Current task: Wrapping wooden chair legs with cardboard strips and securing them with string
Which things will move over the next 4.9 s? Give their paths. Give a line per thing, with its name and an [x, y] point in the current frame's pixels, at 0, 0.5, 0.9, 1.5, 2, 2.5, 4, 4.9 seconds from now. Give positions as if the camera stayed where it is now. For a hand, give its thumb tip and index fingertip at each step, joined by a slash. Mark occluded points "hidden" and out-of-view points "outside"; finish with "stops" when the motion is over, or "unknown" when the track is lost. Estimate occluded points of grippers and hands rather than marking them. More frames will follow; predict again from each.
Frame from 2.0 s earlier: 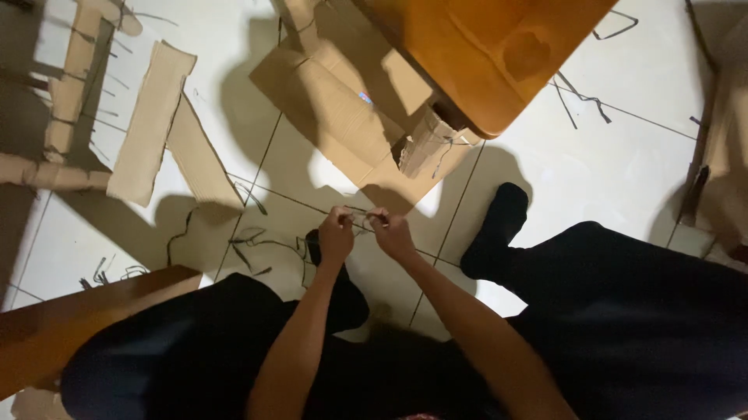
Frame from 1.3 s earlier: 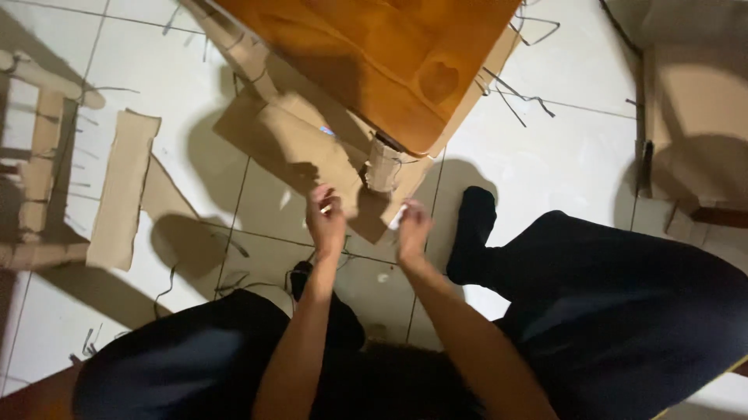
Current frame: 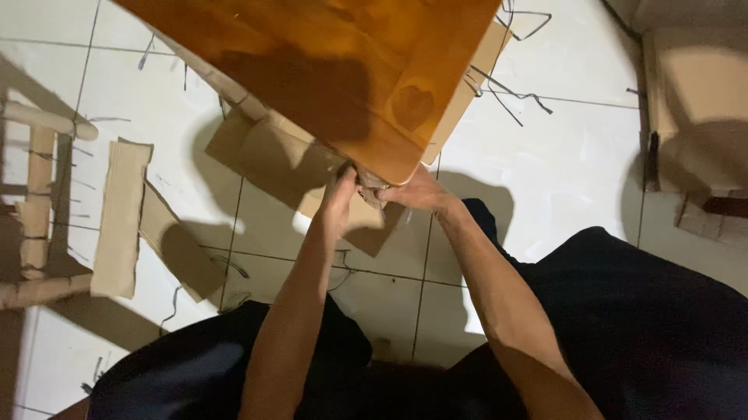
left hand: [358, 167]/[354, 163] [346, 161]/[346, 161] [355, 192]/[354, 191] [362, 196]/[364, 194] [361, 204]/[361, 201] [369, 204]/[368, 205] [372, 198]/[372, 196] [358, 186]/[355, 190]
right hand: [375, 199]/[370, 164] [370, 194]/[397, 183] [389, 191]/[386, 188] [372, 206]/[377, 209] [380, 198]/[378, 194] [369, 203]/[359, 196] [381, 202]/[380, 202] [396, 185]/[394, 188]

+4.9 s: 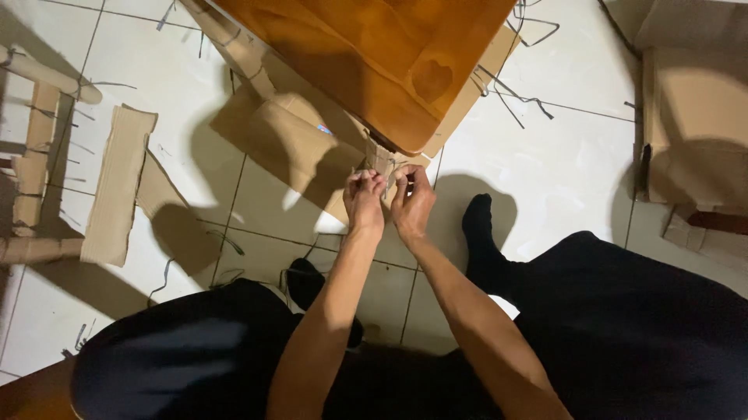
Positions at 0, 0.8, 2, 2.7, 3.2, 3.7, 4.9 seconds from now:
short gray string: [388, 180] [388, 183] [382, 194] [384, 187] stops
left hand: [365, 172]/[361, 175] [382, 183]/[379, 178] [382, 182]/[376, 191] [385, 183]/[379, 180] [383, 184]/[381, 180] stops
right hand: [403, 171]/[401, 174] [399, 175]/[399, 178] [380, 197]/[380, 200] [386, 193]/[387, 186] [392, 187]/[391, 187] [387, 180]/[389, 180] [388, 180]/[383, 180]

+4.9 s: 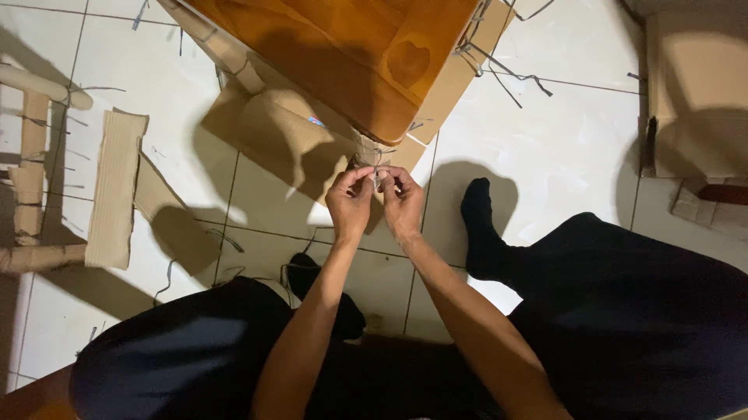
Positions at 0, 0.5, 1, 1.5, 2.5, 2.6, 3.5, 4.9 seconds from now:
left hand: [373, 179]/[372, 169] [375, 175]/[372, 169] [372, 175]/[373, 178] [375, 181]/[375, 187] [380, 179]/[375, 176] [376, 180]/[375, 176] [373, 179]/[372, 174] [373, 177]/[369, 176]
right hand: [382, 173]/[377, 173] [381, 175]/[380, 171] [379, 176]/[378, 171] [383, 177]/[379, 176] [394, 184]/[390, 186] [396, 184]/[391, 186] [386, 173]/[383, 177] [387, 164]/[386, 171]

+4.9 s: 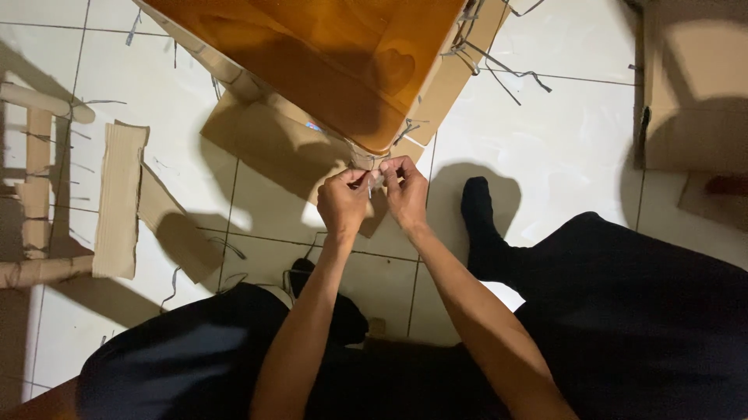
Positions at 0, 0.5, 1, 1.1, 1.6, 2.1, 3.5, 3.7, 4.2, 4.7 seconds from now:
right hand: [383, 165]/[383, 172] [389, 164]/[387, 173] [381, 183]/[377, 189] [381, 183]/[377, 189] [378, 174]/[380, 177] [374, 176]/[378, 176] stops

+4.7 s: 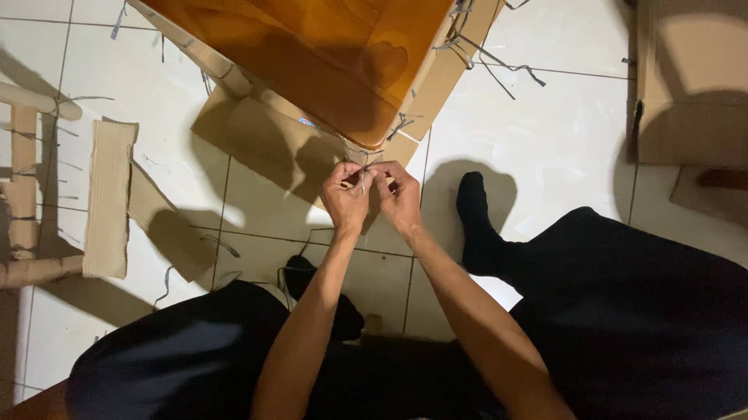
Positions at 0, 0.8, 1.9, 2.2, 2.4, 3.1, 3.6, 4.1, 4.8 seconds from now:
left hand: [376, 172]/[364, 171] [362, 178]/[359, 170] [362, 175]/[356, 172] [360, 178]/[358, 172] [362, 177]/[359, 171] [369, 175]/[367, 174] [367, 169]/[364, 168] [327, 185]/[324, 183] [342, 233]/[342, 235]
right hand: [374, 172]/[369, 170] [371, 171]/[365, 173] [378, 168]/[374, 172] [378, 167]/[376, 173] [376, 169]/[375, 174] [376, 176]/[372, 178] [376, 176]/[373, 181] [385, 190]/[383, 192] [384, 221]/[384, 221]

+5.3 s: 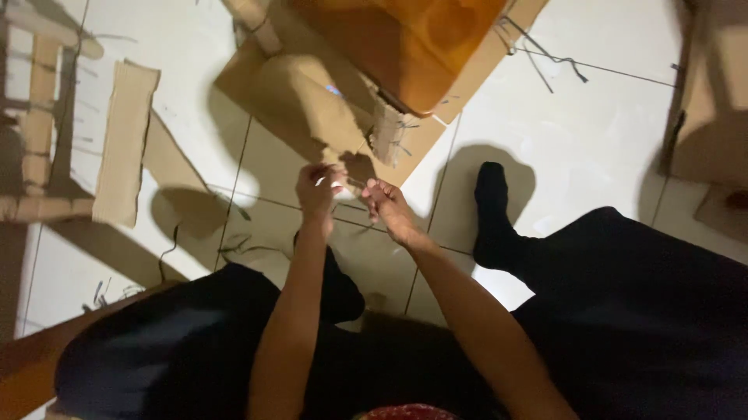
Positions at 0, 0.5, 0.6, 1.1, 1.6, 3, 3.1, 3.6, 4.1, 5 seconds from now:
short gray string: [354, 187] [423, 135] [408, 132] [405, 135] [402, 157] [399, 179] [399, 176] [400, 162] [401, 162] [394, 162]
left hand: [335, 168]/[323, 167] [388, 161]/[369, 135] [387, 163]/[373, 139] [366, 158]/[356, 134] [390, 176]/[387, 168] [366, 154]/[362, 158] [362, 158]/[358, 162] [361, 175]/[364, 175] [349, 179]/[353, 178] [390, 193]/[389, 190]
right hand: [371, 181]/[364, 196] [430, 138]/[422, 134] [413, 138]/[405, 145] [423, 134]/[413, 128] [409, 156]/[400, 154] [415, 158]/[412, 166] [412, 167]/[410, 177] [394, 180]/[401, 183] [407, 183]/[406, 172] [398, 170]/[398, 172]

